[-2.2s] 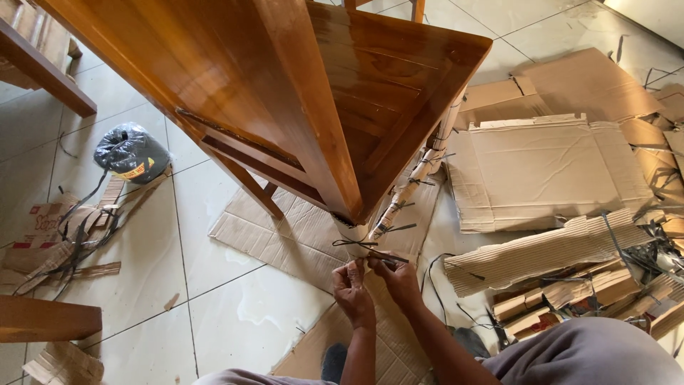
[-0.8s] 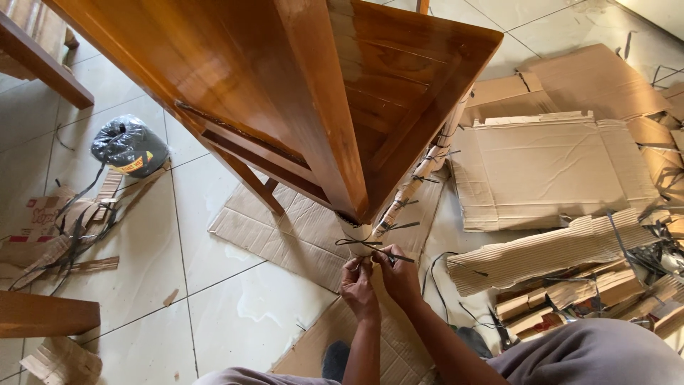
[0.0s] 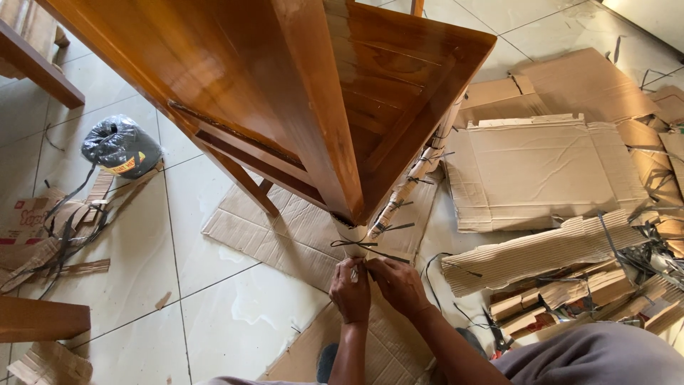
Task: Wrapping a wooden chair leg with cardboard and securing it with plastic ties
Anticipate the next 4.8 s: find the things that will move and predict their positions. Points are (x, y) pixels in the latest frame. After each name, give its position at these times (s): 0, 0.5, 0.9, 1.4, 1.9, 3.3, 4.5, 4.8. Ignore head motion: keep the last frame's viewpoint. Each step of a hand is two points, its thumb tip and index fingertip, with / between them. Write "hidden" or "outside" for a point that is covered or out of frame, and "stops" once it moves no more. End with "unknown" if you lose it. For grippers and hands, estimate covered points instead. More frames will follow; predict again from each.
right hand: (372, 273)/(367, 263) (375, 273)/(374, 267) (374, 278)/(371, 269) (368, 273)/(367, 265) (368, 260)/(376, 256) (367, 271)/(363, 258) (368, 269)/(364, 260) (373, 259)/(376, 256)

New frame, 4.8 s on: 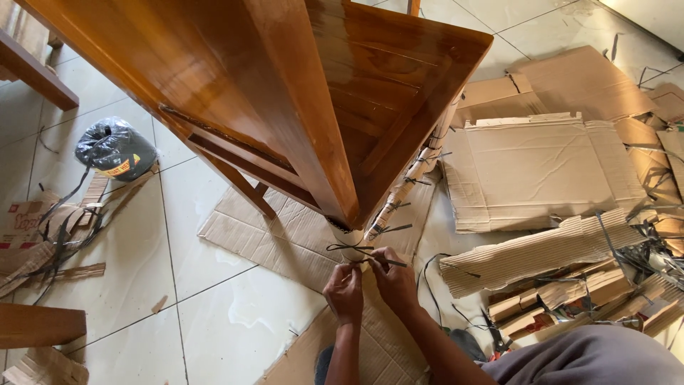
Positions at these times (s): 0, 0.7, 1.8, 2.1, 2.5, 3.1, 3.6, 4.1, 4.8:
long black plastic tie: (425, 272) (425, 272) (425, 272) (428, 290) (435, 314) (448, 313) (427, 317) (417, 326) (416, 323)
left hand: (356, 267)/(354, 266) (351, 268)/(353, 267) (388, 303)/(388, 305) (393, 313)/(392, 319) (403, 319)/(406, 316) (415, 348)/(415, 344) (399, 311)/(402, 313) (381, 308)/(382, 306) (391, 310)/(393, 307)
right hand: (371, 261)/(374, 257) (376, 265)/(380, 260) (428, 328)/(429, 311) (428, 323)/(426, 307) (408, 338)/(403, 336) (449, 321)/(450, 302) (408, 330)/(407, 326) (415, 337)/(412, 331) (406, 336)/(415, 315)

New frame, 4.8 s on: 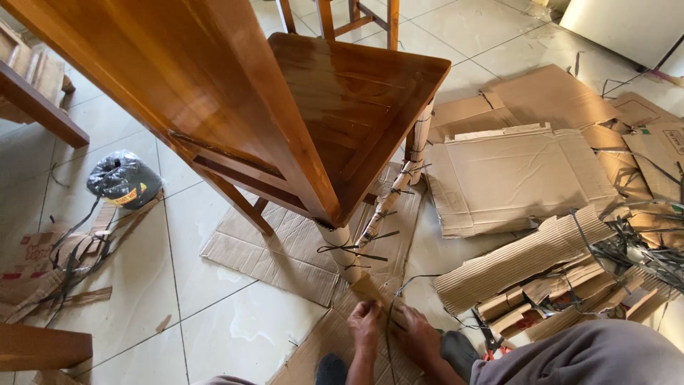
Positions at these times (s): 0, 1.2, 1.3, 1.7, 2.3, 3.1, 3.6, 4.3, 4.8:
long black plastic tie: (391, 305) (371, 272) (360, 270) (351, 270) (350, 274) (350, 280) (355, 279) (351, 278) (344, 274)
left hand: (377, 304)/(379, 302) (348, 270)/(338, 257) (350, 269)/(337, 254) (339, 262)/(338, 242) (324, 250)/(340, 246) (321, 270)/(326, 263) (339, 274)/(340, 276) (344, 273)/(347, 272) (342, 278)/(344, 275)
right hand: (392, 328)/(399, 307) (376, 270)/(376, 260) (366, 267)/(364, 260) (353, 259)/(349, 264) (341, 266)/(342, 259) (349, 273)/(353, 258) (351, 276)/(355, 279) (352, 286)/(352, 276) (339, 270)/(342, 271)

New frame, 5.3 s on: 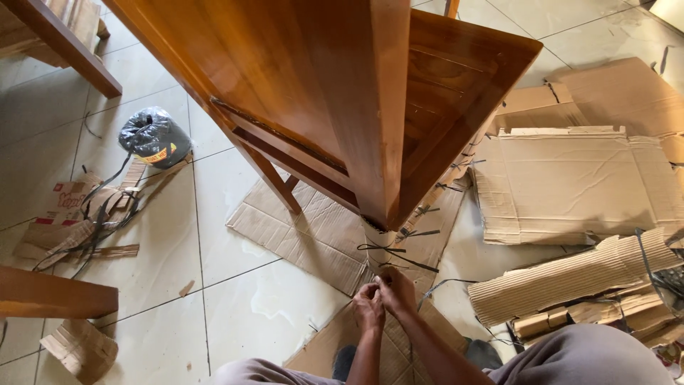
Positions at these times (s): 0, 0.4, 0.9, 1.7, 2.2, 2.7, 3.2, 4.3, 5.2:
left hand: (378, 286)/(379, 288) (372, 283)/(372, 285) (376, 281)/(376, 284) (373, 279)/(376, 282) (373, 277)/(376, 280) (375, 283)/(377, 285) (366, 272)/(377, 274) (372, 280)/(373, 281) (358, 274)/(360, 272)

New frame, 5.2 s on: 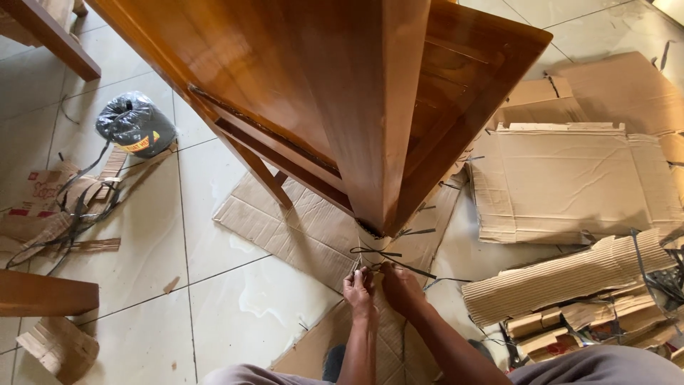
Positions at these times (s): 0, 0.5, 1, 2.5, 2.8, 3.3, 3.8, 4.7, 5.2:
left hand: (355, 272)/(357, 270) (362, 276)/(367, 276) (360, 266)/(361, 265) (375, 282)/(378, 283) (378, 290)/(378, 281) (371, 289)/(374, 284) (364, 273)/(374, 274) stops
right hand: (385, 276)/(383, 271) (382, 269)/(380, 282) (390, 272)/(391, 287) (379, 273)/(381, 271) (381, 274)/(384, 276) (382, 282)/(377, 272) stops

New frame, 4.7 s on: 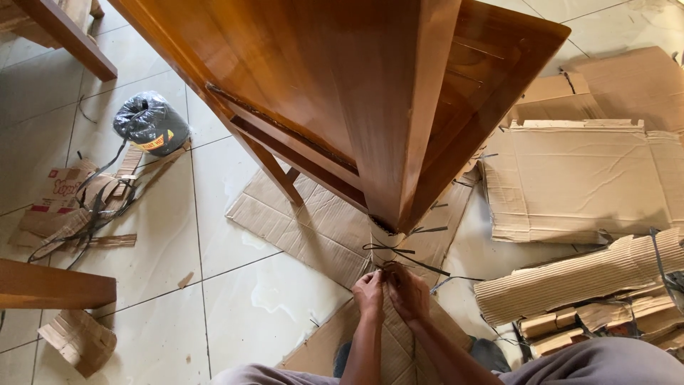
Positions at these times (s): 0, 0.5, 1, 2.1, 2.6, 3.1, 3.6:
right hand: (388, 279)/(389, 268) (387, 279)/(388, 267) (386, 278)/(385, 270) (390, 279)/(389, 269) (389, 277)/(389, 270) (398, 274)/(400, 270) (411, 289)/(413, 282)

